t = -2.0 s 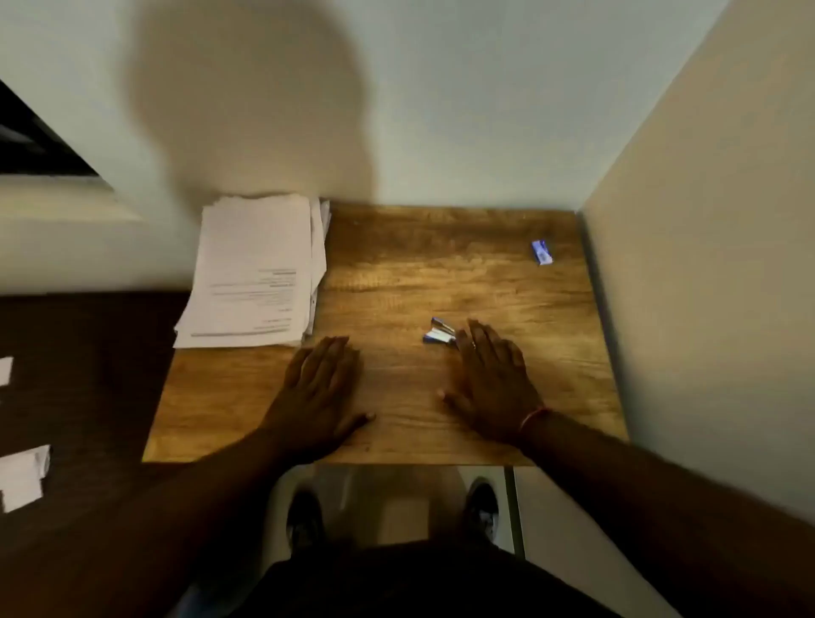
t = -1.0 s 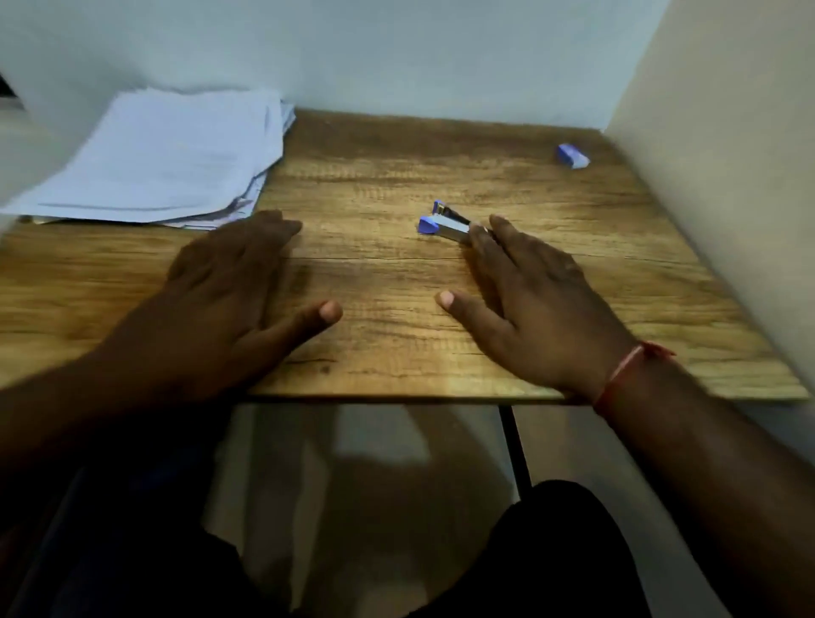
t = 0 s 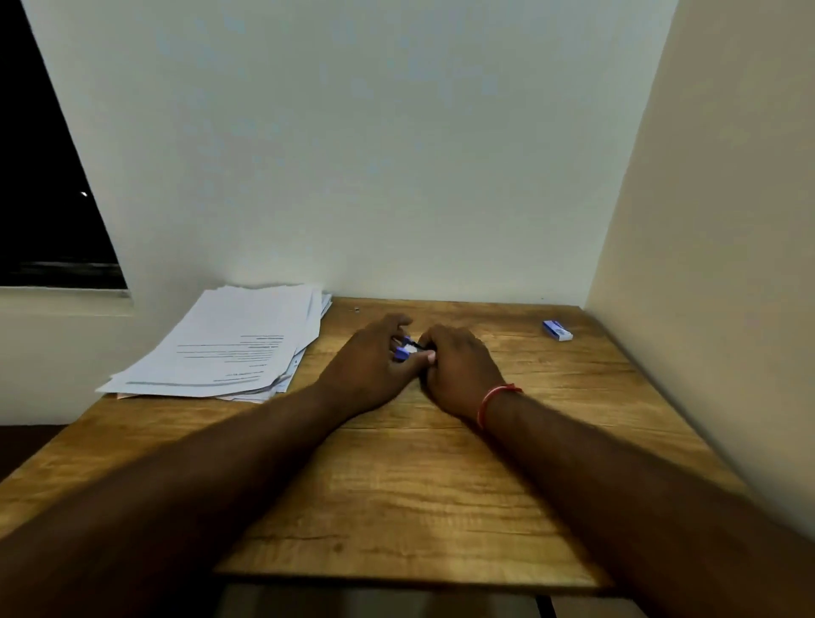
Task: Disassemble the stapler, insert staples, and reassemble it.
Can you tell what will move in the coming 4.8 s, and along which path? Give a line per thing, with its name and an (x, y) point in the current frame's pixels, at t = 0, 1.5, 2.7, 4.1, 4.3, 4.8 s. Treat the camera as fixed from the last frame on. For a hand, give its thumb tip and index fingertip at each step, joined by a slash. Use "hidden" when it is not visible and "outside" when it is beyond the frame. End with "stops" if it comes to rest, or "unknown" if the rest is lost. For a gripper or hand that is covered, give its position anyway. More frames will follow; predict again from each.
small metal stapler with blue tips: (410, 349) (391, 335) (413, 352) (408, 365) stops
left hand: (437, 356)/(412, 319) (359, 293)/(360, 290) (407, 323)/(407, 299) (411, 321)/(409, 318) (408, 316)/(408, 320) (400, 309)/(406, 309)
right hand: (426, 364)/(423, 353) (422, 335)/(429, 335) (415, 329)/(419, 298) (414, 323)/(413, 326) (414, 319)/(411, 325) (411, 317)/(410, 320)

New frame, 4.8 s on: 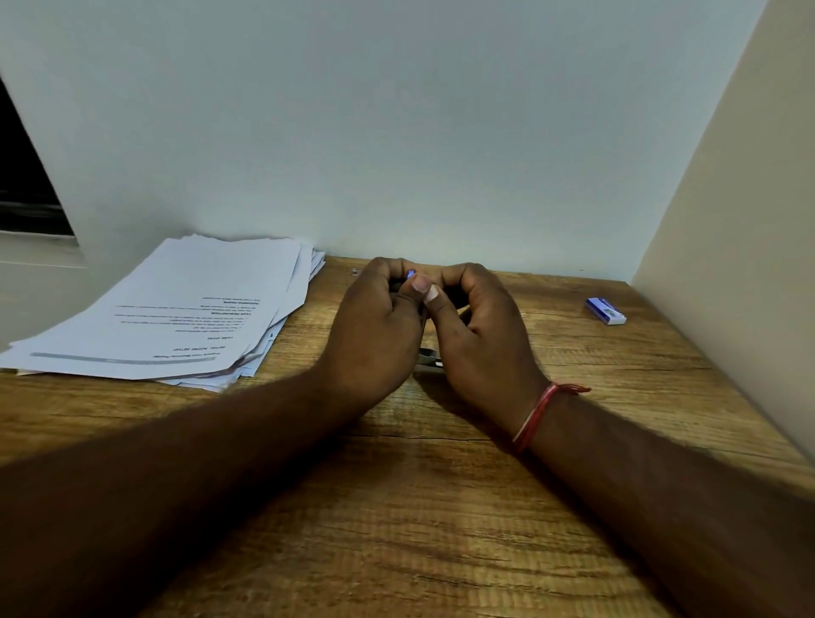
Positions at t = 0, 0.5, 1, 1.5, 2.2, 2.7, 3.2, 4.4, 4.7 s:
small metal stapler with blue tips: (425, 356) (424, 359) (426, 326) (424, 333) (419, 334) (419, 344) (422, 348) (420, 342) (420, 339)
left hand: (413, 272)/(421, 273) (408, 268)/(418, 272) (389, 259)/(390, 266) (400, 315)/(384, 318) (395, 337)/(391, 335) (419, 348)/(437, 324) (425, 355)/(435, 344) (412, 340)/(386, 337) (411, 340)/(386, 341)
right hand: (429, 284)/(426, 288) (428, 286)/(424, 290) (469, 279)/(462, 279) (474, 298)/(467, 304) (464, 324)/(459, 323) (448, 342)/(442, 318) (445, 352)/(438, 310) (446, 341)/(438, 323) (451, 321)/(444, 318)

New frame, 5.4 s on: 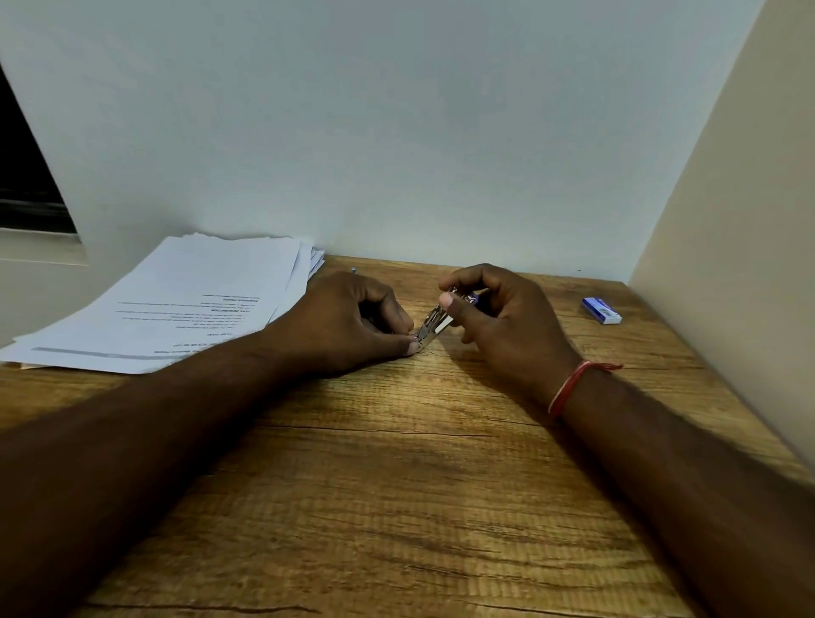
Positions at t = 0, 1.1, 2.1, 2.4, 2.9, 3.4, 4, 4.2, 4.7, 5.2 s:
small metal stapler with blue tips: (428, 329) (409, 298) (415, 306) (416, 309) (413, 314) (420, 306) (425, 353) (422, 360) stops
left hand: (414, 348)/(399, 338) (414, 319)/(410, 292) (406, 324)/(416, 284) (404, 332)/(408, 289) (405, 332)/(403, 312) (399, 298)/(404, 310) (416, 327)/(414, 344) (416, 338)/(412, 349) (397, 299)/(390, 313) (401, 301)/(393, 317)
right hand: (449, 294)/(447, 288) (464, 298)/(456, 274) (461, 309)/(450, 299) (455, 326)/(448, 312) (454, 332)/(444, 319) (468, 286)/(453, 296) (438, 329)/(445, 329) (447, 320)/(440, 318) (443, 330)/(414, 327) (459, 331)/(455, 319)

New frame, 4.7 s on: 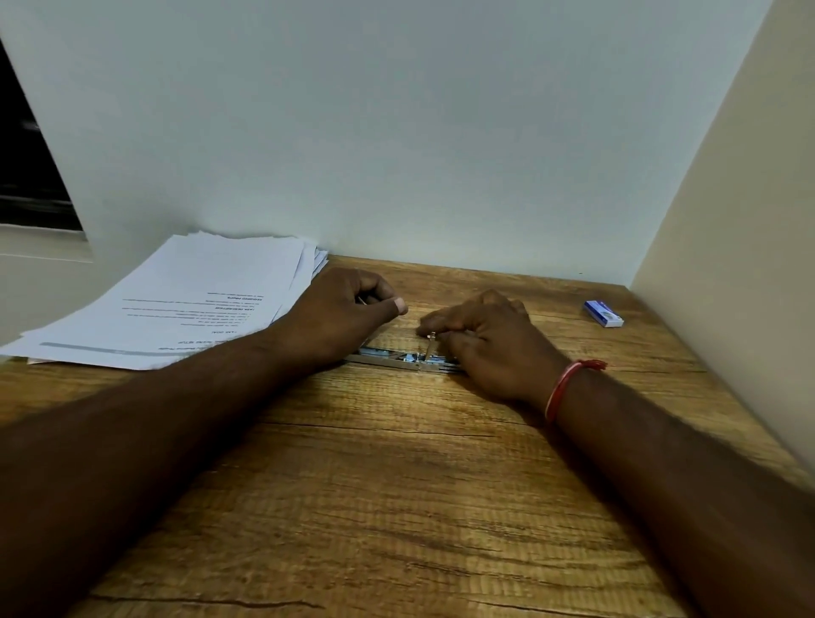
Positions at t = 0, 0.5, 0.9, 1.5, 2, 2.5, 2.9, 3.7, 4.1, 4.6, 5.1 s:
blue and white staple box: (602, 313) (602, 313) (596, 305) (469, 281) (444, 288) (445, 294) (439, 295) (429, 406) (430, 414) stops
left hand: (401, 300)/(394, 313) (405, 302)/(396, 317) (405, 298)/(398, 313) (403, 273)/(402, 284) (411, 278)/(411, 288) (414, 276)/(415, 294) (408, 278)/(404, 299) (421, 421)/(411, 390) (409, 422)/(400, 396) (422, 421)/(400, 401) (419, 421)/(398, 400)
right hand: (446, 331)/(417, 328) (462, 333)/(458, 320) (566, 306)/(610, 295) (480, 294)/(483, 281) (450, 304)/(454, 283) (442, 305)/(447, 279) (441, 315)/(449, 276) (454, 420)/(451, 391) (463, 429)/(465, 400) (466, 398)/(461, 386) (469, 405)/(463, 391)

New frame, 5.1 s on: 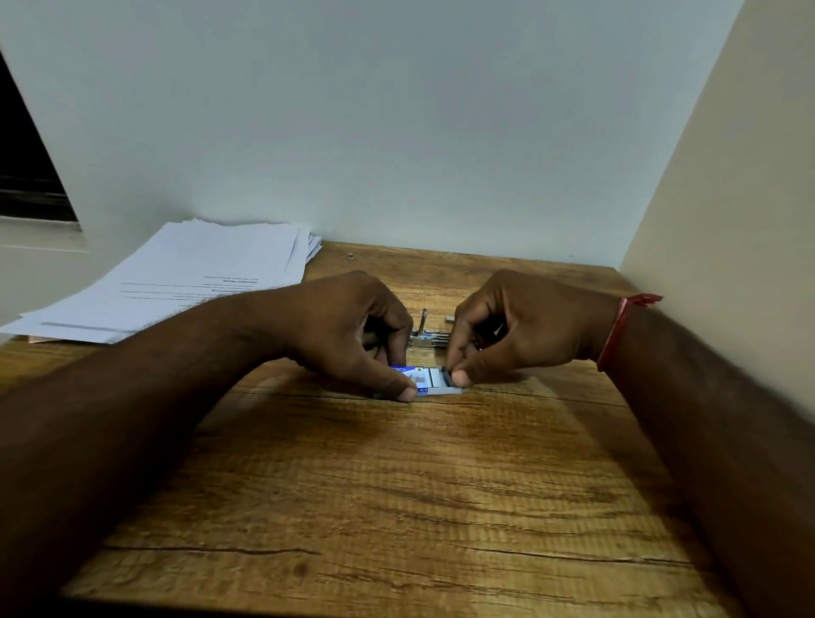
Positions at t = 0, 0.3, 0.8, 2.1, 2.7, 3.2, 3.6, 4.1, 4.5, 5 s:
short strip of staples: (450, 319) (450, 319) (450, 319) (450, 319) (453, 320) (454, 307) (450, 376) (447, 381) (447, 381) hidden
left hand: (410, 389)/(390, 371) (411, 390)/(389, 371) (410, 391)/(389, 370) (410, 392)/(387, 374) (409, 392)/(391, 374) (411, 392)/(390, 375) (412, 391)/(392, 371) (408, 393)/(396, 368) (384, 394)/(389, 360) (383, 391)/(402, 363)
right hand: (457, 373)/(452, 361) (459, 383)/(451, 363) (455, 385)/(447, 364) (467, 299)/(467, 298) (454, 325)/(457, 321) (457, 311)/(458, 308) (460, 373)/(457, 365) (463, 364)/(450, 348) (473, 383)/(451, 357) (454, 381)/(440, 362)

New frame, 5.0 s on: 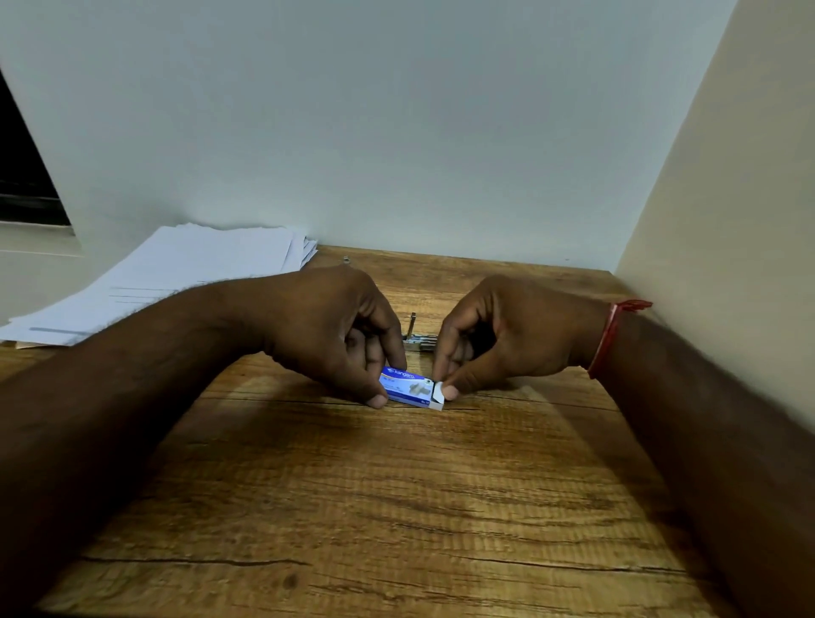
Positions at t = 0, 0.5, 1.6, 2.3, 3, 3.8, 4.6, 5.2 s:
blue and white staple box: (410, 389) (410, 390) (407, 384) (511, 285) hidden hidden (561, 295) (561, 295)
short strip of staples: hidden hidden hidden (474, 328) (463, 321) hidden (424, 326) hidden
left hand: (378, 395)/(398, 367) (381, 395)/(400, 368) (391, 395)/(392, 371) (411, 345)/(387, 338) (410, 361)/(422, 308) (407, 348)/(421, 318) (405, 347)/(407, 323) (407, 347)/(407, 323)
right hand: (451, 385)/(437, 366) (445, 385)/(438, 372) (440, 388)/(427, 359) (510, 303)/(531, 298) (455, 324)/(469, 318) (463, 296)/(456, 296) (436, 329)/(428, 318) (436, 335)/(425, 299)

